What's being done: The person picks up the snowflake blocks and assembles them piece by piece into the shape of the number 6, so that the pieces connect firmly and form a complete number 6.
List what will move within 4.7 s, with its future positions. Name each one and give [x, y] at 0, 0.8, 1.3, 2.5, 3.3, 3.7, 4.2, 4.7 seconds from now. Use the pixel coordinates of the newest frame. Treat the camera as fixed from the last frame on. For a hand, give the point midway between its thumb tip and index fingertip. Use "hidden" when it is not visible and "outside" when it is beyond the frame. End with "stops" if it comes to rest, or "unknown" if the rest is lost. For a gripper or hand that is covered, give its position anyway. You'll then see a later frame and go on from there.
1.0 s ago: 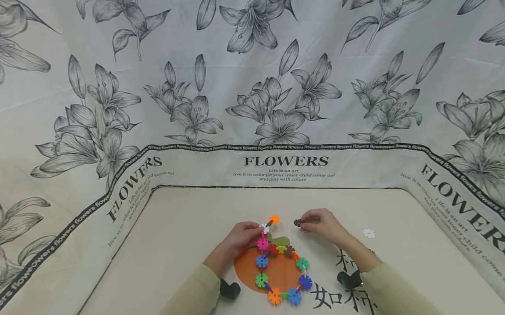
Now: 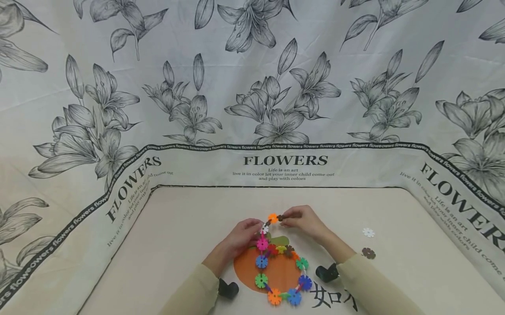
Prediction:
brown snowflake block: [368, 253] [368, 253] [368, 253] [368, 253] [366, 251] [345, 240] [313, 226] [294, 221]
right hand: [289, 218] [288, 224] [287, 223] [366, 238] [372, 250] [352, 239] [323, 224] [305, 220]

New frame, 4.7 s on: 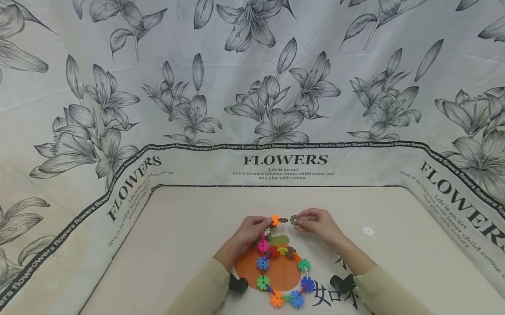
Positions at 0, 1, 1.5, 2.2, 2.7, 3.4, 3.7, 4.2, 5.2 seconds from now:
white snowflake block: [368, 231] [368, 231] [368, 231] hidden hidden [366, 232] [359, 233] [327, 231] [301, 226]
right hand: [306, 219] [303, 222] [302, 221] [334, 223] [373, 222] [375, 230] [367, 232] [336, 233] [310, 228]

